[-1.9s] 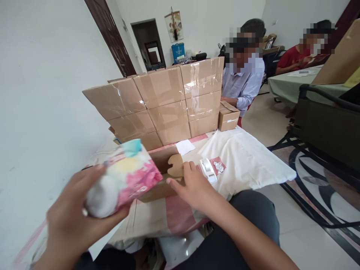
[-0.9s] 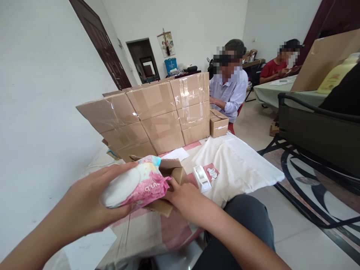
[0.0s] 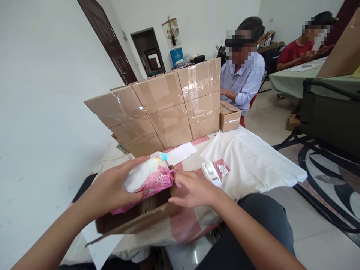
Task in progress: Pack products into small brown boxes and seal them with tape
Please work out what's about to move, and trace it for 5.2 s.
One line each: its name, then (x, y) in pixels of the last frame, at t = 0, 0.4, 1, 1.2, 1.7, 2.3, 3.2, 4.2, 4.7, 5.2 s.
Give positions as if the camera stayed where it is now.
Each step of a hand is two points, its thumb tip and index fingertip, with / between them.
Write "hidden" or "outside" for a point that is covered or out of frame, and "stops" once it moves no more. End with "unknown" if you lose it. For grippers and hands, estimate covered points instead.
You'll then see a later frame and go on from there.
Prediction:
pink wet wipes pack: (146, 177) (158, 191) (166, 191) (167, 190) (166, 190) (153, 194) hidden hidden hidden hidden
long brown cardboard box: (141, 208) (151, 195) (151, 193) (151, 194) (150, 193) (150, 192) (153, 193) (154, 185) (152, 184) (152, 184)
left hand: (140, 188)/(145, 158) (154, 200)/(163, 180) (163, 201)/(161, 187) (160, 200)/(161, 187) (152, 198)/(156, 192) (88, 221)/(123, 207) (127, 201)/(136, 193) (139, 204)/(139, 184) (150, 220)/(137, 208) (219, 187)/(208, 160)
right hand: (170, 201)/(180, 190) (183, 174)/(192, 180) (181, 174)/(190, 180) (182, 173)/(190, 181) (182, 173)/(181, 174) (182, 186)/(171, 183) (169, 184)/(168, 181) (211, 174)/(220, 179) (211, 173)/(215, 180) (214, 175)/(216, 181)

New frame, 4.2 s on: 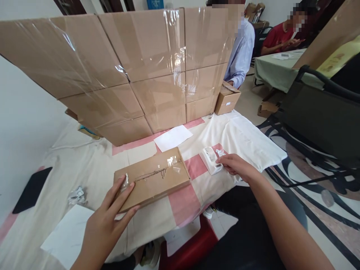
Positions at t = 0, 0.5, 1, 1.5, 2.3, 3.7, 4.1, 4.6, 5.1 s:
strip of clear tape: hidden hidden hidden hidden (224, 169) (224, 171) (222, 172) (222, 174) (221, 177)
left hand: (135, 205)/(132, 183) (156, 224)/(146, 225) (220, 172)/(212, 146) (220, 172)/(209, 147) (221, 170)/(210, 146) (218, 170)/(210, 149) (218, 168)/(210, 148) (217, 168)/(209, 148) (218, 173)/(211, 157)
right hand: (216, 161)/(225, 165) (215, 160)/(219, 166) (217, 161)/(221, 168) (217, 156)/(224, 165) (223, 168)/(230, 177) (223, 169)/(225, 176) (223, 169)/(230, 177) (222, 171)/(225, 178) (228, 179)/(237, 190)

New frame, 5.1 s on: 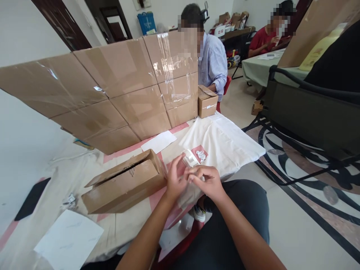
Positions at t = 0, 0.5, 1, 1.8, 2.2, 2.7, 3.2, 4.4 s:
long brown cardboard box: (125, 183) (125, 183) (125, 183) (125, 183) (118, 185) (130, 180) (129, 179) (127, 182)
strip of clear tape: (187, 175) (147, 239) (138, 239) (104, 226) (86, 201) (99, 184) (105, 181) (109, 179)
left hand: (189, 172)/(182, 157) (142, 242)/(144, 236) (129, 248)/(134, 249) (79, 247)/(82, 247) (61, 225)/(66, 230) (83, 191)/(74, 196) (92, 191)/(87, 166) (102, 184)/(105, 178)
right hand: (189, 175)/(200, 186) (150, 247)/(165, 247) (142, 239)/(147, 236) (131, 206)/(140, 211) (108, 179)/(111, 176) (119, 181)/(119, 174) (119, 181)/(120, 174) (118, 184)/(120, 177)

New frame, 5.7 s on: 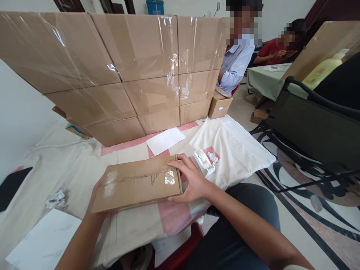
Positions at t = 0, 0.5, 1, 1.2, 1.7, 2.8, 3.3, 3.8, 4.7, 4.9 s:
right hand: (169, 204)/(167, 165) (190, 164)/(187, 142) (215, 158)/(211, 157) (215, 162)/(210, 159) (214, 160)/(210, 160) (218, 161)/(215, 160) (217, 161)/(216, 159) (216, 151)/(216, 150) (215, 159)/(213, 160) (216, 157)/(216, 160)

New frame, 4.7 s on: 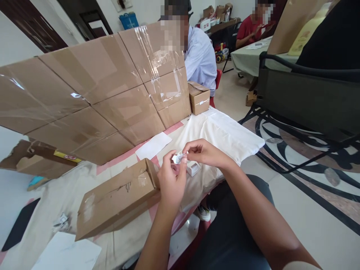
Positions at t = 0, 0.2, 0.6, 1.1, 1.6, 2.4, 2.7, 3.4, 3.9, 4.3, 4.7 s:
bunch of small white labels: (179, 157) (180, 157) (187, 158) (186, 158) (190, 152) (190, 156) (185, 157) (186, 159) (183, 158) stops
left hand: (182, 159)/(178, 153) (182, 157)/(184, 163) (188, 162)/(185, 173) (190, 158)/(187, 170) (192, 152)/(191, 159) (196, 160)/(196, 155) (187, 154)/(189, 149) (186, 159)/(184, 161) (184, 159)/(183, 159) (182, 162)/(177, 158) (182, 161)/(180, 162)
right hand: (182, 158)/(184, 159) (183, 156)/(187, 158) (195, 150)/(199, 153) (199, 137)/(205, 141) (197, 151)/(198, 155) (187, 152)/(195, 156) (189, 150)/(191, 147) (189, 154)/(191, 157) (187, 155)/(189, 159) (185, 160)/(187, 161) (185, 157)/(187, 159)

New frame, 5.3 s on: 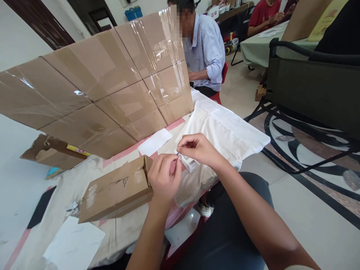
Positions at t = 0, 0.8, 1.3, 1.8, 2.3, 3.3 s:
bunch of small white labels: (178, 155) (175, 156) (177, 155) (177, 154) (177, 153) (184, 149)
right hand: (178, 151)/(180, 154) (178, 150)/(178, 153) (178, 150)/(178, 152) (178, 150)/(180, 153) (178, 148)/(181, 151) (185, 139)/(189, 143)

